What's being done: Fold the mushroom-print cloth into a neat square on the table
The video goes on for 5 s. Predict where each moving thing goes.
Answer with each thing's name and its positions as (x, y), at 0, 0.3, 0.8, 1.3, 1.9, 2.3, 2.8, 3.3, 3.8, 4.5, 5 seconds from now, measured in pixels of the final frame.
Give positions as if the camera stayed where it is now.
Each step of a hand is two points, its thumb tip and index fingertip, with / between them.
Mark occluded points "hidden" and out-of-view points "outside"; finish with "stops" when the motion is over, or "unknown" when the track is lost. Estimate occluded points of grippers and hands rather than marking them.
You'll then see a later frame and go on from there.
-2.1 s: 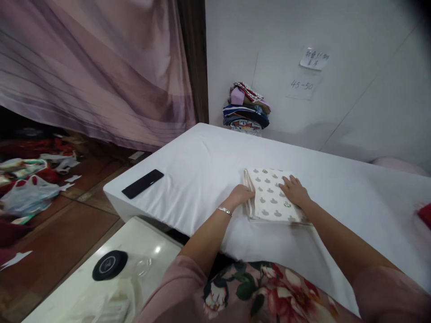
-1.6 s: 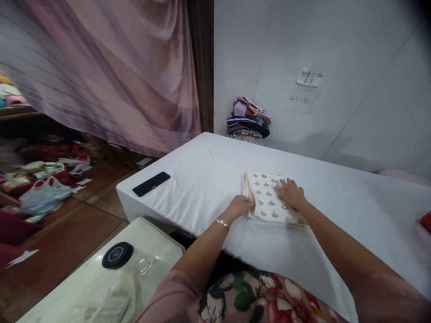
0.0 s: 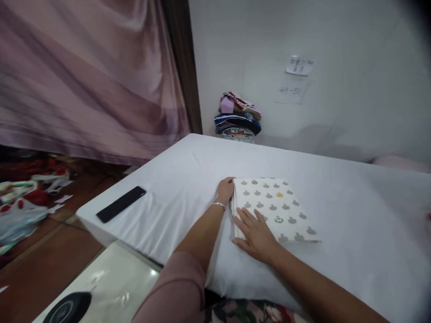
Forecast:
white mushroom-print cloth: (270, 206) (268, 205) (273, 207) (262, 206) (271, 206) (300, 207) (304, 209) (303, 210) (302, 211) (299, 211) (297, 211)
left hand: (234, 182)/(237, 179) (233, 183)/(237, 177) (252, 192)/(253, 184) unknown

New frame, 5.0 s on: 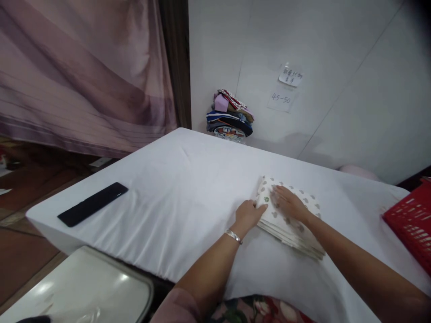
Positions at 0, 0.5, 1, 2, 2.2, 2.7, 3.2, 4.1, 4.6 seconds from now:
white mushroom-print cloth: (288, 213) (287, 211) (285, 212) (241, 203) (240, 203) (257, 197) (257, 199) (266, 214) (265, 214)
left hand: (266, 207)/(258, 212) (263, 208)/(258, 212) (261, 207)/(253, 205) (222, 178)/(216, 170) (221, 180)/(211, 177) (242, 168)/(233, 164) (226, 192)/(218, 186) (264, 255)/(266, 247) (265, 254)/(267, 249)
right hand: (277, 197)/(271, 190) (269, 183)/(264, 183) (264, 183)/(256, 175) (261, 192)/(263, 195) (261, 197)/(263, 192) (276, 197)/(282, 191) (277, 202)/(284, 194) (269, 249)/(265, 239) (275, 241)/(272, 240)

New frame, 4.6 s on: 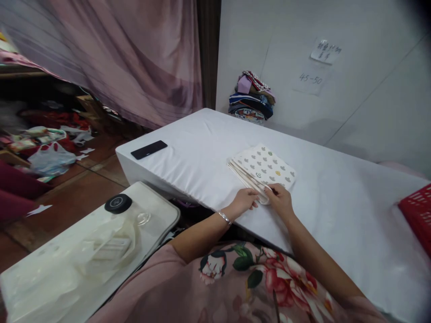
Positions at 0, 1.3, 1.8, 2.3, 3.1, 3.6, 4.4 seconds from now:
left hand: (257, 198)/(260, 196) (268, 199)/(267, 198) unknown
right hand: (266, 189)/(265, 190) (294, 169)/(292, 167) (291, 168)/(289, 170) (293, 167)/(289, 172) (290, 167)/(288, 172) (290, 167)/(287, 172) (285, 165)/(284, 172)

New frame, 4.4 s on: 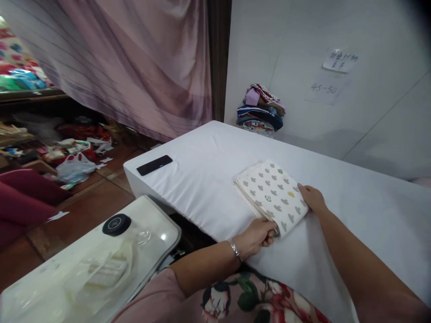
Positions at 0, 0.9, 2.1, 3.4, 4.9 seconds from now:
left hand: (277, 228)/(274, 228) (265, 213)/(259, 214) (255, 195)/(247, 197) (237, 174)/(236, 173) (241, 174)/(240, 172)
right hand: (299, 185)/(298, 192) (288, 176)/(290, 184) (277, 168)/(280, 174) (265, 164)/(260, 162) (260, 163)/(257, 164)

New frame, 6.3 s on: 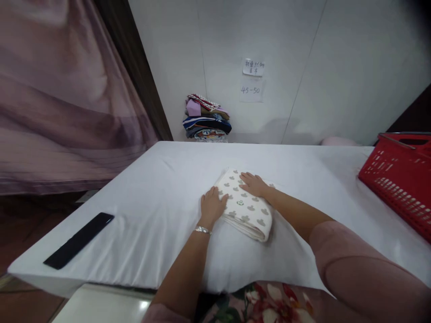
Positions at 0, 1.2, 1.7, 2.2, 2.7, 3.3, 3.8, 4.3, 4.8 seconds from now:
white mushroom-print cloth: (246, 199) (252, 199) (252, 199) (252, 200) (251, 199) (252, 199) (250, 199) (257, 199) (254, 198)
left hand: (225, 196)/(218, 188) (239, 201)/(234, 191) (238, 201)/(235, 193) (228, 182)/(224, 186) (223, 182)/(220, 182) (224, 181)/(223, 188) (222, 188)/(221, 189) (235, 189)/(232, 181) (240, 194)/(237, 187)
right hand: (240, 186)/(238, 178) (268, 203)/(266, 194) (257, 207)/(255, 194) (255, 211)/(253, 198) (254, 212)/(253, 198) (254, 211)/(252, 198) (252, 212)/(249, 200) (240, 223)/(237, 206) (300, 223)/(294, 210)

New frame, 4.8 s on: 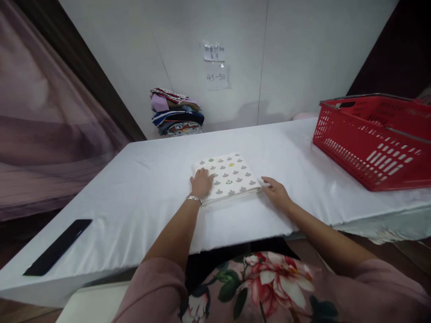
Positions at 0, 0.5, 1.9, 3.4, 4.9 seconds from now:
left hand: (212, 175)/(210, 170) (250, 189)/(254, 185) (251, 188)/(252, 186) (250, 187)/(252, 184) (250, 184)/(250, 185)
right hand: (263, 186)/(259, 178) (261, 188)/(257, 182) (262, 187)/(262, 187) (260, 188)/(254, 183) (256, 186)/(253, 180)

